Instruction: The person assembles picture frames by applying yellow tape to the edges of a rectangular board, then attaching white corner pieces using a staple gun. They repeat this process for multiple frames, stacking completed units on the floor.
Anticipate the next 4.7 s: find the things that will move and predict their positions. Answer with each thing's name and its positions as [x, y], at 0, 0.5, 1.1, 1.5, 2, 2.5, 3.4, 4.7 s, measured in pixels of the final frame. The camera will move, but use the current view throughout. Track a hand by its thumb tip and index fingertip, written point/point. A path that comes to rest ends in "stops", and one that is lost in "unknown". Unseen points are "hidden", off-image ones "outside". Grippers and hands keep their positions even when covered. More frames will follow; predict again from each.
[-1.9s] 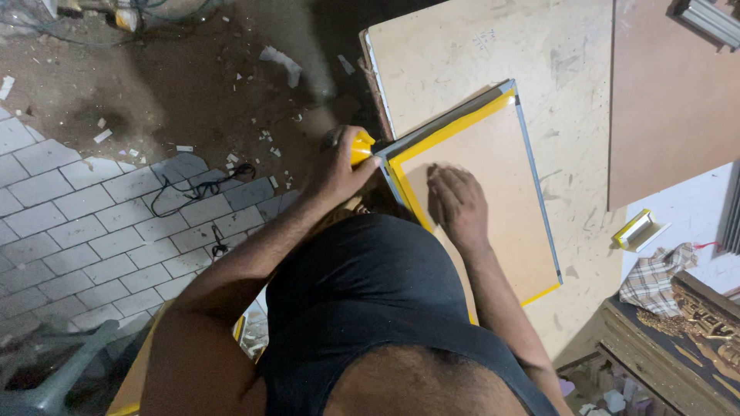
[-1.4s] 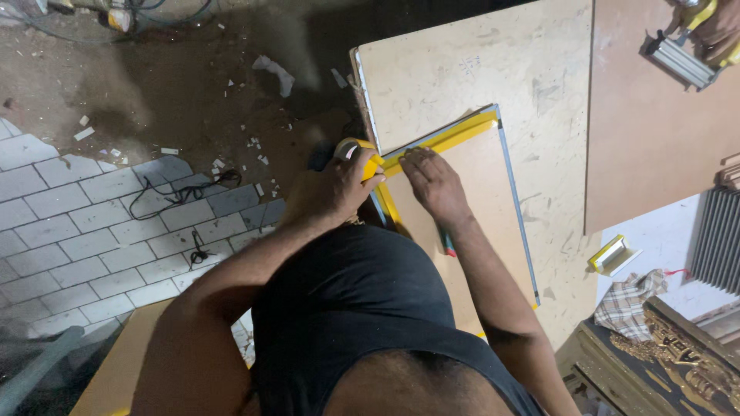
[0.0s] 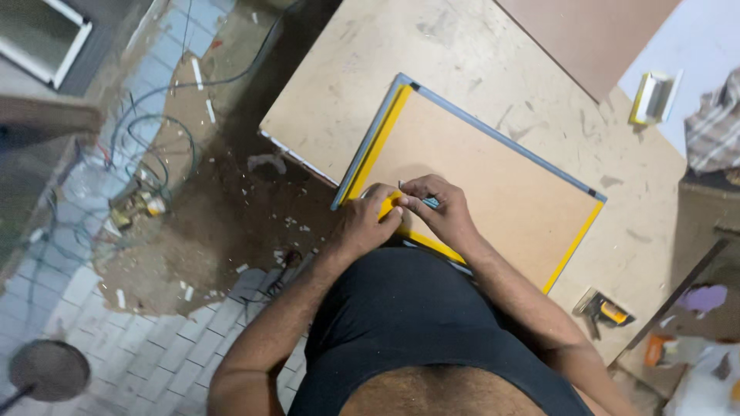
yellow tape roll: [382, 202] [487, 175] [464, 79] [464, 81] [460, 80] [433, 71] [380, 52] [381, 55]
teal and red utility knife: [425, 202] [438, 187] [448, 175] [448, 175] [448, 175] [448, 175] [448, 175] [426, 186]
left hand: [399, 209]/[393, 189] [509, 186]/[512, 159] [488, 94]/[480, 84] [485, 92]/[480, 80] [479, 93]/[474, 80] [480, 100]/[475, 93] [392, 63]/[397, 57] [395, 65]/[390, 60]
right hand: [405, 200]/[408, 190] [564, 192]/[565, 197] [616, 184]/[618, 189] [616, 182]/[619, 188] [501, 151]/[538, 125] [566, 173]/[617, 175] [561, 192]/[609, 188] [429, 179]/[455, 155]

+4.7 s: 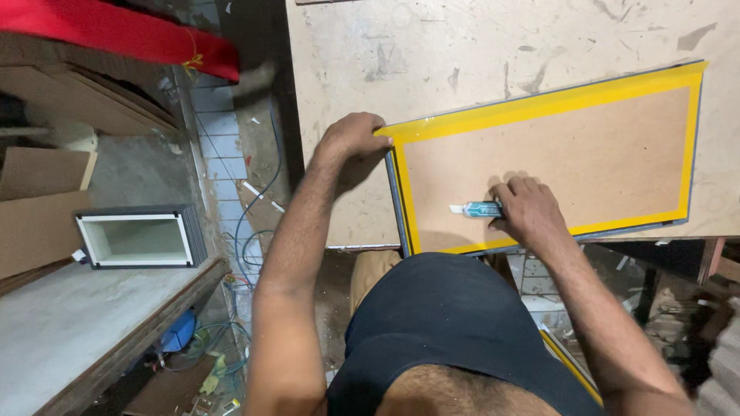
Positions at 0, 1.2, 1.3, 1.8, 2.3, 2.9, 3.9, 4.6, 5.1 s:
picture frame with yellow-taped backing: [543, 164] [543, 164] [543, 164] [543, 164] [543, 164] [543, 164] [543, 164] [545, 122] [651, 138]
yellow tape roll: [372, 135] [326, 118] [330, 128] [369, 96] stops
teal and red utility knife: [486, 209] [463, 187] [462, 186] [474, 186] [474, 186] [474, 186] [581, 122] outside outside
left hand: [388, 144]/[382, 137] [360, 123]/[361, 108] [362, 126]/[362, 109] [448, 130]/[449, 113] [457, 107]/[454, 97] [455, 105]/[450, 84] [646, 145]/[607, 108] [572, 194]/[596, 165] [715, 179]/outside
right hand: [483, 226]/[492, 189] [455, 202]/[478, 190] [458, 196]/[477, 177] [479, 141]/[486, 109] [707, 68]/[715, 60] [452, 108]/[451, 104] outside outside outside

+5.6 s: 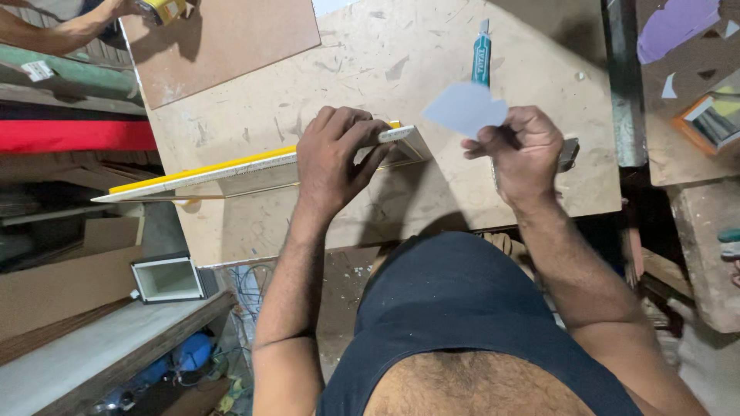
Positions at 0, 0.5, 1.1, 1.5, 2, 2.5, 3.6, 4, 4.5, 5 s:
picture frame with yellow-taped backing: [266, 171] [288, 162] [271, 177] [290, 209] [321, 196] [312, 207] [312, 207] [319, 203] [275, 293] [259, 281]
metal staple gun with yellow grip: [564, 156] [564, 156] [564, 156] [564, 156] [564, 156] [513, 163] [460, 192] [498, 171] stops
white corner piece: [465, 109] [419, 118] [414, 143] [419, 215] [432, 182] [435, 182] [435, 184] [434, 165] hidden hidden
left hand: [393, 147]/[381, 125] [407, 124]/[393, 101] [403, 159]/[401, 135] [283, 240]/[281, 203] [375, 242]/[364, 203] [429, 198]/[424, 179] [398, 203]/[379, 174] [243, 276]/[228, 281] [198, 325]/[179, 324] unknown
right hand: [485, 123]/[496, 116] [441, 129]/[457, 117] [411, 155]/[428, 135] [423, 218]/[430, 202] [441, 189]/[435, 185] [479, 195]/[486, 162] [456, 198]/[475, 188] [427, 210]/[417, 186] [401, 164]/[386, 149] [632, 59]/[649, 39]

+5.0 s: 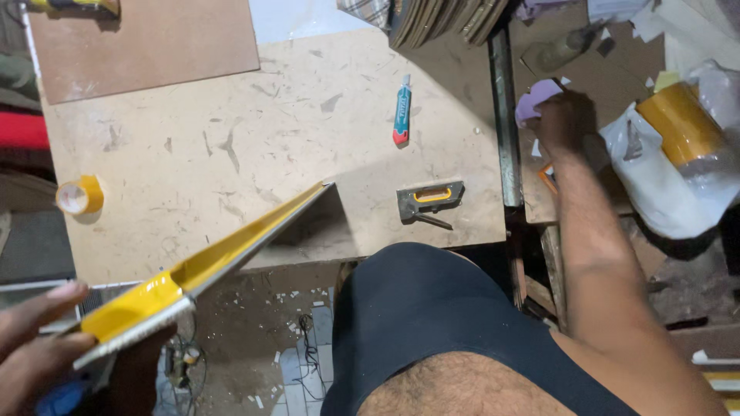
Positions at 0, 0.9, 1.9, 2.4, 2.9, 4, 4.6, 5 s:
picture frame with yellow-taped backing: [174, 316] [100, 265] [83, 289] [226, 345] [229, 226] [218, 240] [218, 240] [204, 225]
metal staple gun with yellow grip: [430, 201] [430, 201] [430, 201] [430, 201] [430, 201] [387, 227] [410, 213] [434, 195]
white corner piece: hidden hidden hidden [261, 191] [170, 133] hidden hidden hidden
white corner piece: hidden [516, 79] [202, 210] [333, 398] [352, 232] [354, 225] [355, 222] [350, 206]
right hand: [523, 118]/[533, 104] [494, 81]/[502, 73] [229, 203]/[239, 190] outside/[334, 364] [369, 237]/[361, 233] [375, 238]/[391, 230] [385, 231]/[396, 213] [357, 242]/[335, 228]

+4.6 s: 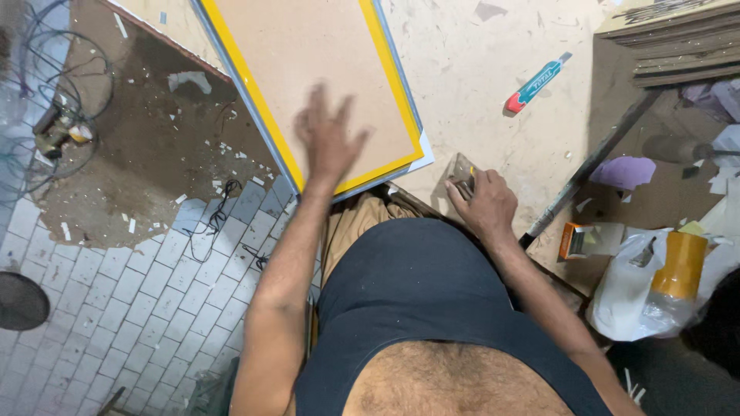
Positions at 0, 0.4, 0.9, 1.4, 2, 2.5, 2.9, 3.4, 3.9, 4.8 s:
picture frame with yellow-taped backing: [312, 64] [307, 40] [328, 25] [337, 14] [357, 13] [387, 14] [401, 22] [440, 34] [428, 42] [412, 22]
metal staple gun with yellow grip: [462, 179] [495, 183] stops
white corner piece: [425, 155] [434, 135] [480, 139] [489, 144] hidden hidden hidden hidden hidden hidden
left hand: [364, 139]/[345, 107] [284, 112]/[250, 89] [351, 59]/[324, 29] [399, 69]/[381, 67] [492, 117]/[457, 116] [514, 123]/[486, 117] [543, 119]/[522, 114] [582, 201]/[600, 178] [585, 208]/[604, 184] [582, 158]/[607, 127]
right hand: [448, 186]/[469, 177] [418, 177]/[415, 150] [577, 151]/[592, 147] [663, 161]/[700, 147] [505, 349]/[513, 285] [514, 380]/[553, 313] [614, 302]/[691, 272] [670, 206]/[701, 198] [641, 166]/[662, 163] [616, 182]/[624, 181]

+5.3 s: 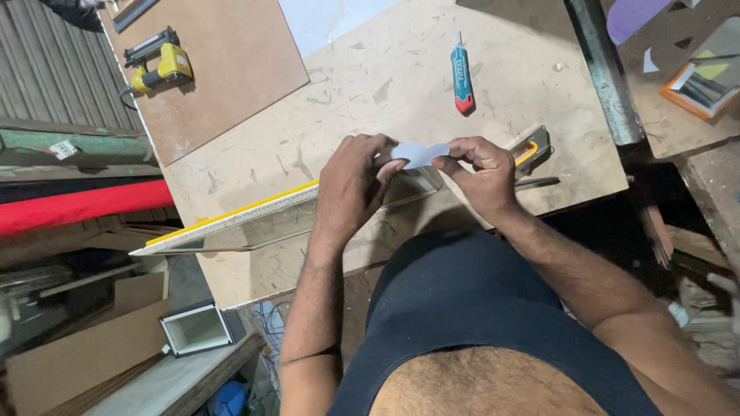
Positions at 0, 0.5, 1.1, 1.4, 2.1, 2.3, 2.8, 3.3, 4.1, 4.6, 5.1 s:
picture frame with yellow-taped backing: [289, 208] [284, 212] [307, 254] [327, 237] [316, 245] [316, 245] [316, 245] [316, 245] [293, 322] [275, 315] [171, 325]
metal staple gun with yellow grip: [527, 158] [527, 158] [527, 158] [527, 158] [495, 182] [491, 197] [452, 208] [459, 200] [469, 191] stops
white corner piece: hidden hidden hidden [231, 277] [226, 286] [226, 286] [226, 286] [226, 286] hidden hidden outside
white corner piece: hidden hidden [389, 174] [350, 131] [344, 130] [344, 130] [344, 130] [344, 130] hidden hidden hidden
white corner piece: [419, 154] [417, 161] [429, 235] [434, 205] [432, 202] [434, 201] [432, 199] [432, 205] [391, 206] [339, 206] hidden
left hand: [403, 162]/[391, 135] [405, 179]/[400, 156] [303, 280]/[296, 264] [380, 270]/[365, 242] [430, 219]/[420, 204] [430, 218]/[420, 205] [427, 219]/[419, 203] [376, 231]/[349, 211] [200, 393]/[181, 384] [221, 366]/[182, 364] [195, 325]/[134, 333]
right hand: [437, 161]/[446, 149] [429, 171]/[431, 151] [430, 236]/[431, 226] [441, 212]/[434, 209] [481, 218]/[469, 185] [485, 216]/[490, 195] [447, 219]/[462, 211] [456, 211]/[475, 199] [405, 201]/[378, 185] [567, 38]/[586, 40] [522, 21]/[531, 21]

